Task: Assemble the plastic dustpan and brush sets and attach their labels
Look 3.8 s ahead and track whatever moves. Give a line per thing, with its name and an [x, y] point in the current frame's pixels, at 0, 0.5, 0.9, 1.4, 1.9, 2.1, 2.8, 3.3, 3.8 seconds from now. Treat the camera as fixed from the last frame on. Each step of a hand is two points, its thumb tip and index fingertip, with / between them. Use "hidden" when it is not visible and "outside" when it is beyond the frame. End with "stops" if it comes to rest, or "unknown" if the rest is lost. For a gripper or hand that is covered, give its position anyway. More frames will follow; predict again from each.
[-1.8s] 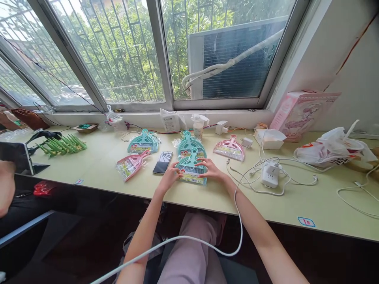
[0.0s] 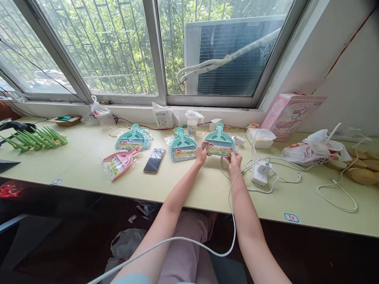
packaged teal dustpan and brush set: [219, 142] [225, 144] [224, 146] [227, 148] stops
pink plastic dustpan: [121, 163] [121, 163] [121, 163] [120, 164] [118, 165] [118, 158] [209, 144] [200, 158] [197, 143]
pink hand brush with white bristles: [120, 163] [120, 163] [120, 163] [120, 164] [117, 165] [118, 158] [210, 145] [200, 157] [198, 143]
colorful paper label: [113, 168] [113, 168] [113, 168] [112, 168] [109, 170] [108, 160] [207, 149] [202, 164] [202, 150]
clear plastic packaging bag: [118, 165] [118, 165] [118, 165] [118, 165] [115, 167] [115, 159] [208, 146] [201, 165] [198, 146]
left hand: [208, 145]/[209, 144] [211, 149]/[206, 144] [187, 162]/[186, 153] [114, 168]/[93, 165] [103, 168]/[102, 167] [98, 161]/[97, 160] [194, 144]/[194, 143] [194, 153]/[197, 148] [189, 144]/[186, 140]
right hand: [230, 147]/[230, 148] [238, 149]/[238, 150] [226, 152]/[235, 147] [217, 154]/[217, 148] [216, 155]/[213, 151] [214, 155]/[210, 152] [215, 149]/[212, 146] [212, 150]/[209, 148] unknown

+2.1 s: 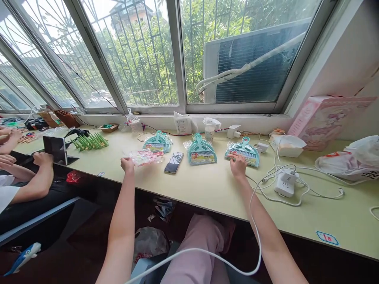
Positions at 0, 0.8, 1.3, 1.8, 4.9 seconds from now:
pink plastic dustpan: [146, 157] [225, 148] [216, 161] [214, 147] [212, 167]
pink hand brush with white bristles: [146, 157] [226, 149] [216, 160] [214, 147] [213, 166]
colorful paper label: [139, 159] [223, 152] [218, 167] [218, 154] [219, 170]
clear plastic packaging bag: [143, 158] [224, 150] [217, 168] [215, 151] [149, 163]
left hand: [131, 159]/[130, 158] [210, 147]/[210, 147] [210, 156]/[213, 152] [205, 148]/[203, 145] unknown

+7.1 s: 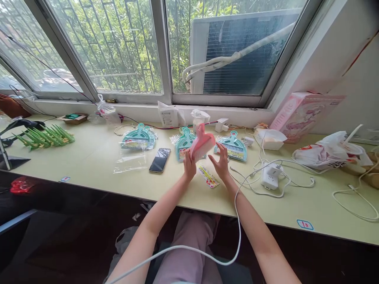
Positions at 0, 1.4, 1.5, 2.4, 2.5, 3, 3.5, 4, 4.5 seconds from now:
pink plastic dustpan: [201, 143] [191, 141] [198, 143] [214, 150] [214, 150] [214, 154] [215, 155] [213, 153] [189, 142]
pink hand brush with white bristles: [203, 144] [230, 154] [222, 154] [216, 154] [217, 153] [213, 156] [214, 156] [213, 155] [191, 142]
left hand: [194, 154]/[193, 149] [181, 146]/[182, 145] [189, 148]/[189, 148] [205, 156]/[204, 152] [208, 157]/[207, 151] [207, 155]/[207, 154] [206, 156]/[207, 152] [205, 154]/[206, 151] [184, 146]/[179, 145]
right hand: [209, 154]/[215, 143] [230, 148]/[232, 141] [224, 149]/[227, 142] [224, 148]/[224, 143] [225, 147]/[226, 145] [220, 149]/[224, 150] [220, 150]/[221, 151] [222, 148]/[221, 147] [203, 174]/[200, 165]

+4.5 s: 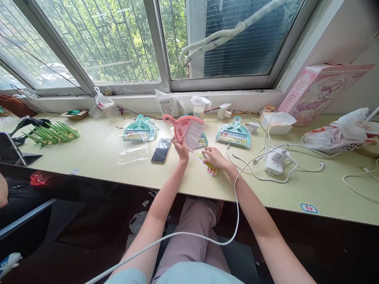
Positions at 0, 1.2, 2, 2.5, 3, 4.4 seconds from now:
pink plastic dustpan: [188, 130] [192, 132] [203, 134] [204, 134] [206, 135] [207, 138]
pink hand brush with white bristles: [189, 131] [194, 133] [204, 136] [205, 136] [206, 136] [207, 139]
colorful paper label: [210, 166] [215, 165] [213, 143] [210, 143] [211, 142] [211, 147]
clear plastic packaging bag: [133, 155] [133, 155] [133, 155] [133, 155] [133, 155] [118, 160]
left hand: [183, 134]/[178, 134] [186, 136]/[182, 135] [194, 139]/[191, 136] [199, 140]/[193, 136] [204, 143]/[194, 137] [136, 154]/[134, 154]
right hand: [204, 162]/[201, 154] [211, 166]/[205, 158] [216, 140]/[219, 144] [210, 141]/[213, 146] [211, 142]/[217, 147] [213, 143]/[216, 141]

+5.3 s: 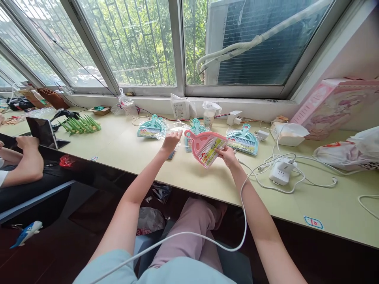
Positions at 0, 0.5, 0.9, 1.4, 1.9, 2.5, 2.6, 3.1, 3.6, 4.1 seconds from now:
pink plastic dustpan: [205, 147] [207, 144] [207, 143] [212, 138] [219, 133] [221, 134] [219, 134] [225, 133] [219, 133] [203, 128]
pink hand brush with white bristles: [207, 147] [208, 144] [207, 143] [212, 138] [220, 134] [221, 135] [220, 135] [225, 134] [219, 135] [203, 129]
colorful paper label: [211, 152] [212, 150] [211, 149] [214, 145] [222, 142] [224, 141] [223, 142] [227, 142] [221, 141] [205, 135]
clear plastic packaging bag: [175, 134] [193, 128] [198, 128] [210, 133] [219, 131] [220, 132] [220, 133] [224, 134] [219, 136] [203, 130]
left hand: [175, 137]/[182, 132] [187, 134]/[194, 130] [189, 132]/[196, 128] [186, 129]/[179, 121] [212, 138]/[214, 131] [216, 145]/[211, 133] [217, 145]/[212, 133] [220, 148]/[222, 144] [218, 147]/[214, 138] [202, 139]/[199, 133]
right hand: [215, 149]/[216, 146] [214, 147]/[216, 144] [215, 146]/[216, 143] [218, 144]/[221, 141] [224, 141]/[227, 139] [225, 142]/[229, 140] [226, 141]/[228, 140] [228, 141]/[231, 140] [224, 142]/[225, 140] [227, 142]/[228, 134]

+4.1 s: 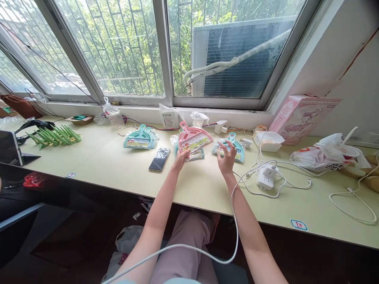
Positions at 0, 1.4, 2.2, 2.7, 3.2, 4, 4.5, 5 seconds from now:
pink plastic dustpan: [193, 139] [207, 148] [206, 145] [204, 143] [232, 145] [231, 151] stops
pink hand brush with white bristles: [194, 140] [207, 148] [206, 146] [204, 144] [231, 146] [231, 152] stops
colorful paper label: [196, 145] [208, 156] [207, 154] [205, 151] [230, 152] [228, 158] stops
clear plastic packaging bag: [194, 141] [208, 151] [207, 148] [204, 146] [231, 148] [229, 154] stops
left hand: [193, 149]/[190, 144] [202, 163]/[202, 151] [196, 149]/[196, 148] [194, 148]/[193, 146] [178, 144]/[186, 142] [169, 147]/[174, 147] [138, 148]/[135, 149] [141, 145]/[139, 144]
right hand: [217, 152]/[217, 144] [219, 151]/[225, 144] [216, 151]/[215, 149] [210, 154]/[209, 152] [236, 153]/[236, 153] [242, 158]/[252, 153] [211, 159]/[207, 153] [207, 160]/[202, 161]

